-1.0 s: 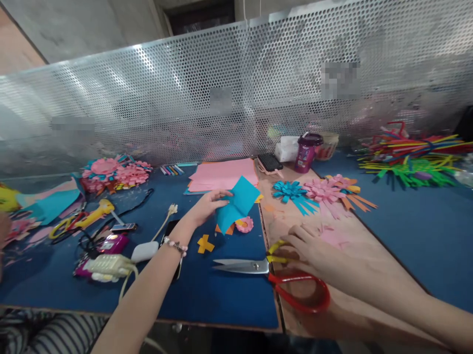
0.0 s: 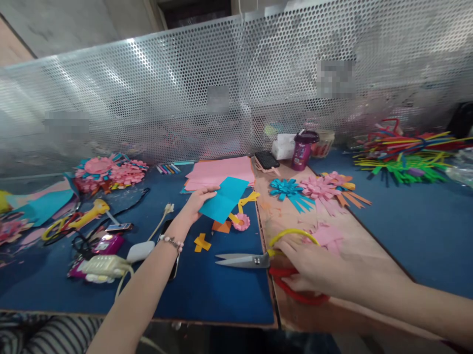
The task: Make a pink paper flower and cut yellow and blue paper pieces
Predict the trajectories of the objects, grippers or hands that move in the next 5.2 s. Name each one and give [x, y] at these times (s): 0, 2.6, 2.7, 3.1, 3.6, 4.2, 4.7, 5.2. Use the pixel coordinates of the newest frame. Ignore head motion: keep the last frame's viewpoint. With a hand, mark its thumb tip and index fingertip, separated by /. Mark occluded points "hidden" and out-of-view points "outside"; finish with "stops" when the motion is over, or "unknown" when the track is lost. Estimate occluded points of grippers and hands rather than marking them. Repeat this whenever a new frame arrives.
scissors with red and yellow handles: [269, 263] [298, 217] [295, 215] [287, 218] [284, 220] stops
blue paper piece: [225, 200] [226, 191] [228, 195] [236, 202] [239, 204] stops
left hand: [217, 194]/[219, 188] [218, 192]/[219, 179] [220, 194]/[221, 179] [228, 202]/[230, 182] [232, 204]/[234, 185] [233, 205]/[236, 188] stops
right hand: [288, 273]/[279, 257] [309, 234]/[310, 234] [311, 232]/[310, 232] [302, 232]/[303, 234] [300, 236]/[296, 236] [300, 237]/[294, 237] [301, 238]/[296, 238] [298, 236]/[299, 238]

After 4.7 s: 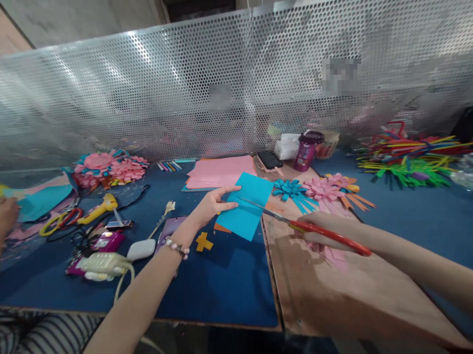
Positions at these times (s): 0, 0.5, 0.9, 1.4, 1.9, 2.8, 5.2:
right hand: [306, 240]/[301, 240] [303, 238]/[304, 240] [302, 238]/[307, 240] [303, 237]/[307, 241] [305, 238]/[309, 241] [299, 234]/[312, 244] unknown

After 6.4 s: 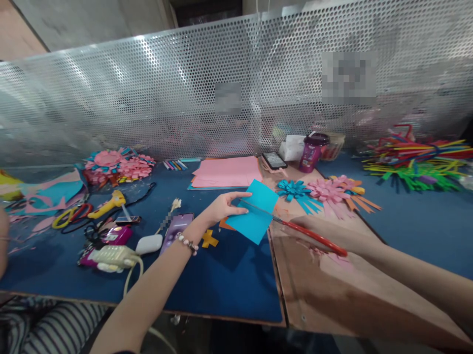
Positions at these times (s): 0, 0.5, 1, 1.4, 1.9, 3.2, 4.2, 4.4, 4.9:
scissors with red and yellow handles: [282, 221] [281, 232] [272, 242] [273, 246] stops
blue paper piece: [253, 211] [240, 203] [222, 188] [211, 185] [206, 180] [202, 191] [221, 172] [245, 182] [256, 196]
left hand: [248, 213]/[251, 195] [234, 202]/[239, 189] [213, 191]/[212, 189] [204, 188]/[205, 186] [212, 190]/[207, 180] [201, 188]/[194, 180] [216, 179]/[213, 176] [240, 193]/[233, 179] [252, 203]/[251, 194]
right hand: [296, 228]/[298, 241] [288, 233]/[298, 238] [286, 253]/[285, 243] [296, 254]/[290, 247] [253, 237]/[251, 232] [226, 213]/[225, 211] [266, 201]/[258, 193] [259, 202]/[250, 188] [253, 210]/[251, 209]

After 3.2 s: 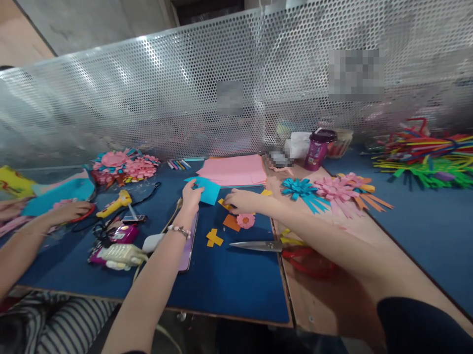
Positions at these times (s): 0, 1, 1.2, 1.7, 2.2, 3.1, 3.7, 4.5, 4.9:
blue paper piece: [206, 190] [225, 171] [250, 181] [260, 195] [259, 201] [261, 205] stops
left hand: [205, 187]/[198, 179] [220, 178]/[216, 175] [244, 192]/[237, 178] [256, 202]/[255, 193] [258, 204]/[254, 203] [256, 206]/[254, 201] [256, 205]/[254, 200] [255, 206]/[255, 191] [255, 207]/[255, 191]
right hand: [230, 212]/[228, 210] [271, 200]/[262, 192] [263, 202]/[254, 187] [257, 209]/[255, 208] [258, 207]/[257, 212] [263, 204]/[262, 206] stops

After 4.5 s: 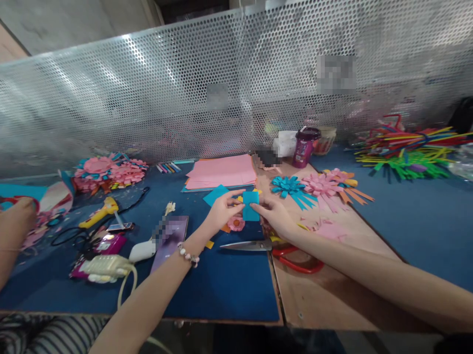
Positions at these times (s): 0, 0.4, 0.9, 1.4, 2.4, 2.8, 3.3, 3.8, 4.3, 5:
left hand: [244, 206]/[244, 191] [245, 207]/[244, 191] [245, 207]/[244, 191] [245, 207]/[244, 191] [245, 207]/[244, 191] [244, 207]/[244, 191] [243, 205]/[242, 198] [242, 205]/[240, 198] [244, 207]/[243, 200] [245, 208]/[244, 202]
right hand: [252, 203]/[252, 206] [252, 203]/[252, 207] [252, 203]/[252, 207] [252, 203]/[253, 207] [247, 214]/[245, 209] [245, 216]/[243, 210] [247, 217]/[244, 217] [248, 212]/[249, 215] [250, 209]/[260, 215] [252, 206]/[253, 208]

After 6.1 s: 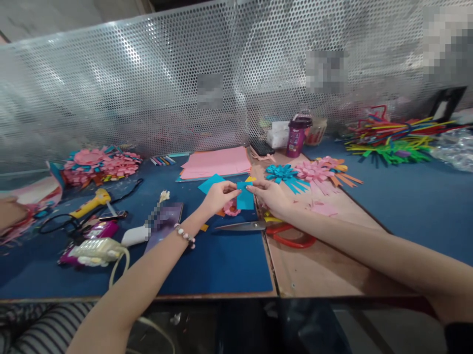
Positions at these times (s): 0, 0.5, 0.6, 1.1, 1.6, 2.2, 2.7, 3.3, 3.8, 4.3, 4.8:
right hand: [246, 186]/[248, 187] [248, 184]/[249, 187] [247, 185]/[250, 188] [250, 183]/[254, 187] [253, 180]/[258, 189] [252, 180]/[251, 187] [251, 181]/[252, 188] [251, 182]/[251, 187] [273, 223]/[282, 219] [245, 205]/[244, 181] [248, 209]/[248, 185]

